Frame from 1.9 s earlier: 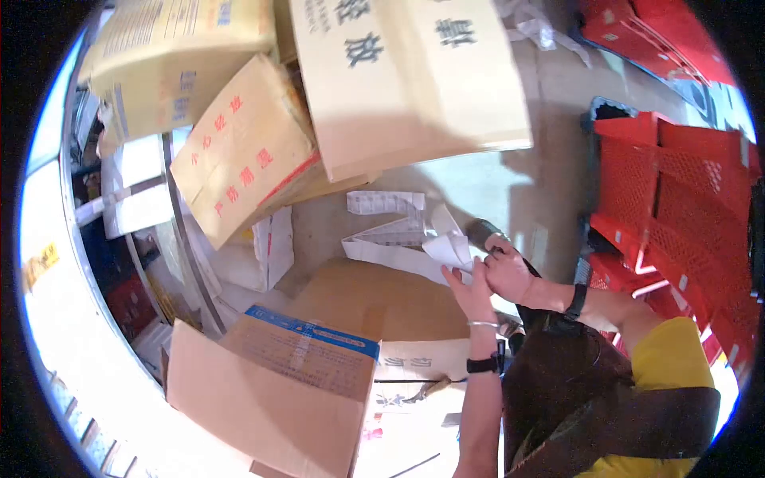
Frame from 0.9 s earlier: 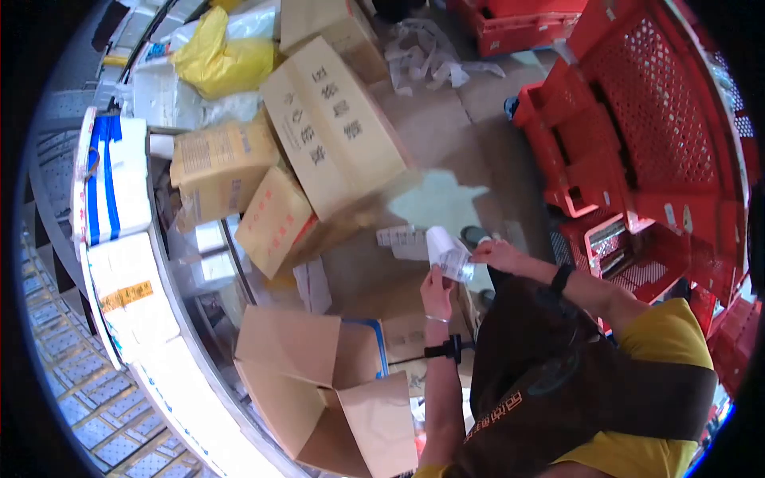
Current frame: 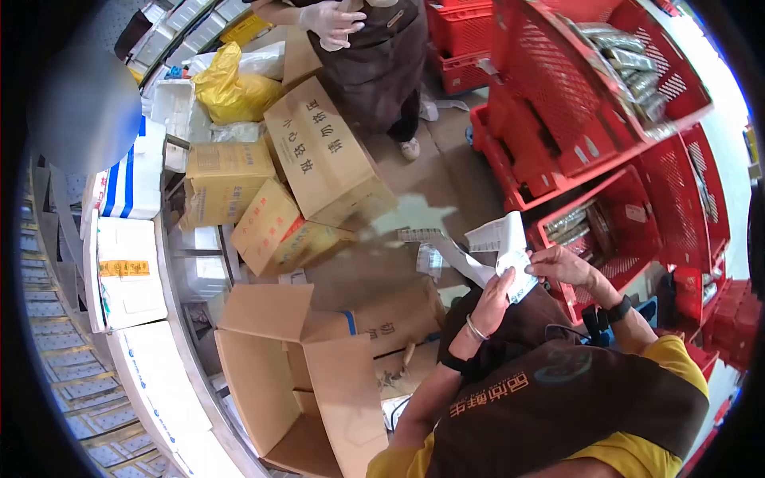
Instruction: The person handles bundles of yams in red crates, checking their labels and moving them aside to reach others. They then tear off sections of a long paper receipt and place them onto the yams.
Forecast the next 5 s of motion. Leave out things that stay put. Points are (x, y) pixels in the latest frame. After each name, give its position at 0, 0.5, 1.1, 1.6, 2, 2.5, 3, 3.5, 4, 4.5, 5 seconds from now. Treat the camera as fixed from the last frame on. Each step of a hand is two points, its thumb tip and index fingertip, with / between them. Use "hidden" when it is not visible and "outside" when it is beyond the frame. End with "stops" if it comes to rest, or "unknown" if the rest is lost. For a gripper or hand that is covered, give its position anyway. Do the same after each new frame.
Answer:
white printed label strip: (510, 257) (681, 266) (752, 261) (748, 264) (750, 276) (733, 285) (646, 253) (513, 256) (530, 185) (536, 219) (560, 253)
long white label strip: (442, 245) (651, 340) (729, 315) (729, 292) (732, 291) (701, 306) (642, 293) (494, 307) (354, 243) (337, 250) (337, 263)
left hand: (512, 269)/(525, 255) (683, 281)/(686, 261) unknown
right hand: (529, 271)/(528, 275) (681, 300)/(673, 287) (700, 288)/(695, 286) (685, 290)/(681, 284) (682, 254)/(678, 246) (705, 282)/(698, 275) (649, 261)/(635, 251) (552, 253)/(537, 252) (588, 199)/(571, 198) (580, 225)/(578, 226) (595, 245)/(596, 242)

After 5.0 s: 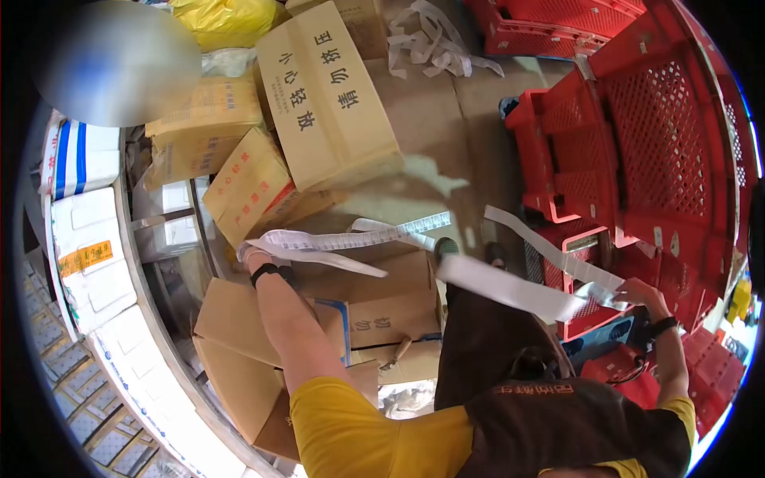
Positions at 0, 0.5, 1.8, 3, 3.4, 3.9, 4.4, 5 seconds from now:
white printed label strip: (580, 293) (572, 273) (669, 354) (645, 377) (628, 365) (643, 299) (535, 283) (606, 306)
long white label strip: (329, 241) (342, 239) hidden hidden (392, 228) stops
left hand: (250, 242)/(251, 243) (285, 235)/(285, 238) (685, 355)/(695, 344) (614, 389)/(610, 378) (617, 393)/(616, 383) (633, 325)/(629, 310) (523, 245)/(516, 242) (610, 300)/(601, 305)
right hand: (616, 302)/(616, 296) (592, 309)/(592, 304) (630, 392)/(634, 370) (669, 384)/(669, 376) (642, 358)/(647, 315) (654, 306)/(656, 282) (626, 326)/(622, 325) (583, 280)/(580, 283)

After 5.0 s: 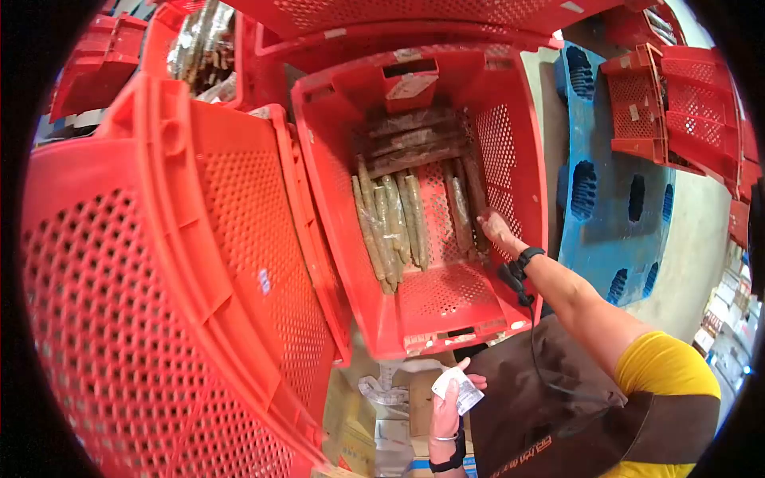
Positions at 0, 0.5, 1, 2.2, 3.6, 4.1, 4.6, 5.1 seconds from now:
white printed label strip: (458, 388) (415, 322) (411, 306) (404, 316) (403, 307) stops
plastic-wrapped yam bundle: (459, 209) (453, 200) (437, 213) (433, 198) stops
plastic-wrapped yam bundle: (416, 158) (416, 158) (416, 158) (416, 158) (416, 158) (402, 161) (415, 211) (423, 220)
left hand: (453, 379)/(467, 363) (407, 311)/(426, 307) (404, 298)/(410, 292) (409, 308)/(413, 305) (404, 310)/(408, 296) (398, 306)/(400, 292) (398, 302)/(401, 289) (394, 300)/(401, 287)
right hand: (469, 223)/(476, 219) (446, 229)/(468, 212) (431, 236)/(437, 212) (416, 306)/(398, 298) (428, 166)/(423, 140) (446, 160)/(427, 140) (436, 255)/(446, 229) (426, 153)/(427, 130)

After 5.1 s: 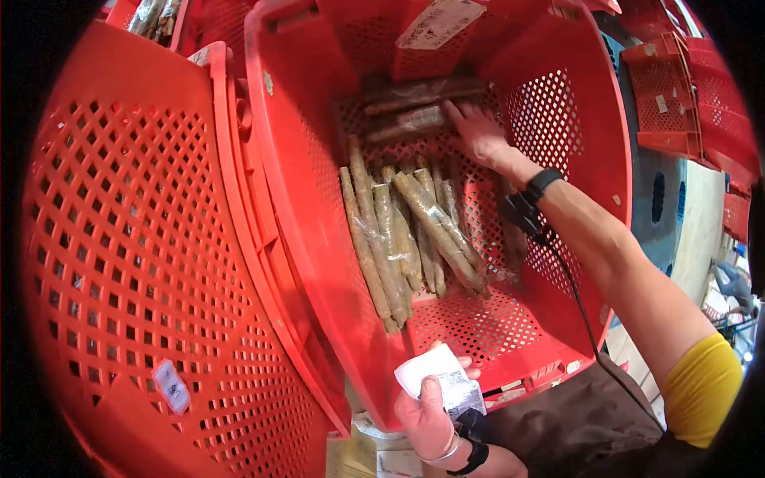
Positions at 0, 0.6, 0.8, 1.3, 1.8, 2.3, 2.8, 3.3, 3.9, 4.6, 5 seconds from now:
white printed label strip: (440, 379) (446, 364) (444, 358) (441, 366) outside outside (515, 438) (439, 395) (418, 407) (456, 428) (486, 433)
plastic-wrapped yam bundle: (418, 121) (419, 121) (415, 130) (425, 130) (425, 130) (425, 130) (425, 130) (417, 124) (416, 131) (526, 240) (577, 336)
small white sticker label: hidden hidden hidden hidden hidden outside (428, 112) (414, 120) (421, 130) (571, 232) hidden
left hand: (427, 376)/(434, 349) (442, 356)/(454, 336) (436, 351)/(442, 332) (439, 353)/(446, 340) outside outside (529, 446)/(534, 409) (462, 394)/(448, 356) (423, 415)/(417, 407) (480, 435)/(480, 418) (526, 437)/(516, 425)
right hand: (449, 133)/(451, 101) (443, 125)/(443, 100) (442, 145)/(442, 117) (445, 342)/(421, 325) outside outside (453, 124)/(440, 114) (432, 152)/(415, 123) (426, 149)/(423, 111) (523, 262)/(536, 198) (548, 360)/(559, 293)

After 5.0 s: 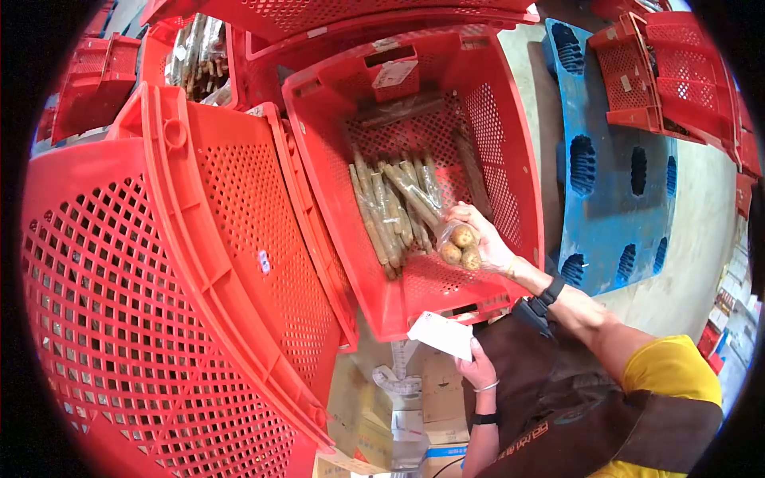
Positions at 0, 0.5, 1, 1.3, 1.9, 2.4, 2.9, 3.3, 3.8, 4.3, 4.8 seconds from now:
white printed label strip: (442, 335) (447, 332) (434, 342) (373, 308) (393, 278) (401, 292) (416, 283) (411, 280) (395, 278) (429, 329) (448, 332)
plastic-wrapped yam bundle: (460, 243) (453, 228) (441, 197) (414, 145) (409, 138) stops
plastic-wrapped yam bundle: (400, 114) (400, 114) (400, 114) (400, 114) (400, 114) (400, 114) (400, 114) (395, 118) (394, 120) (422, 260) (440, 288)
small white sticker label: hidden hidden hidden hidden hidden (356, 253) (392, 111) (399, 115) (396, 117) (443, 258) (456, 289)
left hand: (472, 341)/(466, 332) (476, 337)/(472, 328) (452, 342)/(450, 333) (373, 304)/(369, 293) (404, 272)/(396, 264) (414, 290)/(414, 283) (428, 283)/(429, 272) (420, 279)/(422, 265) (405, 276)/(400, 260) (449, 341)/(457, 338) (481, 347)/(481, 338)
right hand: (448, 258)/(448, 220) (454, 185)/(429, 212) (430, 165)/(422, 184) (412, 158)/(408, 133) (412, 117)/(409, 100) (410, 272)/(402, 275) (408, 121)/(401, 114) (406, 123)/(409, 104) (406, 131)/(408, 104) (456, 275)/(440, 228) (459, 294)/(441, 255)

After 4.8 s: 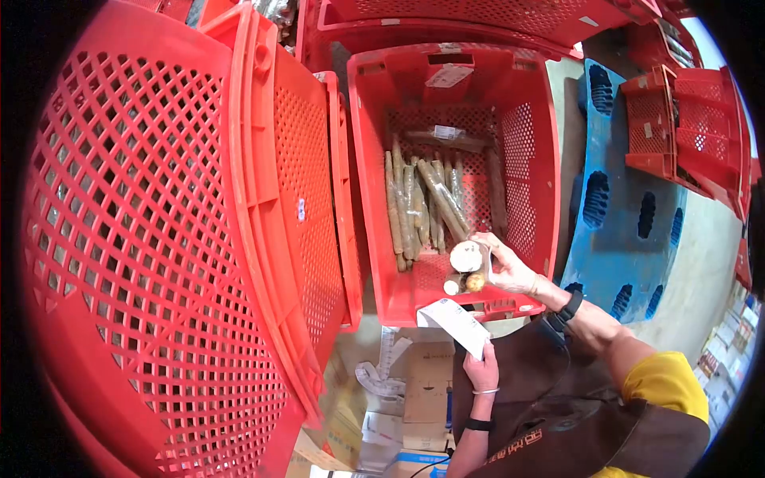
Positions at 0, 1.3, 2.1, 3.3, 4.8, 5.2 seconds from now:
white printed label strip: (455, 324) (451, 308) (470, 317) (454, 320) (481, 315) (437, 316)
plastic-wrapped yam bundle: (443, 200) (443, 200) (443, 200) (435, 302) (439, 116) (441, 129)
plastic-wrapped yam bundle: (467, 266) (439, 138) stops
small white sticker label: (489, 263) (457, 143) (445, 132) (442, 131) (442, 131) hidden
small white sticker label: hidden hidden hidden (446, 295) hidden (449, 127)
left hand: (486, 342)/(486, 335) (481, 318)/(481, 313) (506, 312)/(504, 309) (436, 304)/(445, 277) (499, 314)/(502, 310) (448, 313)/(453, 306)
right hand: (479, 280)/(470, 240) (461, 169)/(460, 146) (460, 149)/(462, 130) (463, 320)/(446, 279) (450, 124)/(446, 109) (466, 207)/(454, 188)

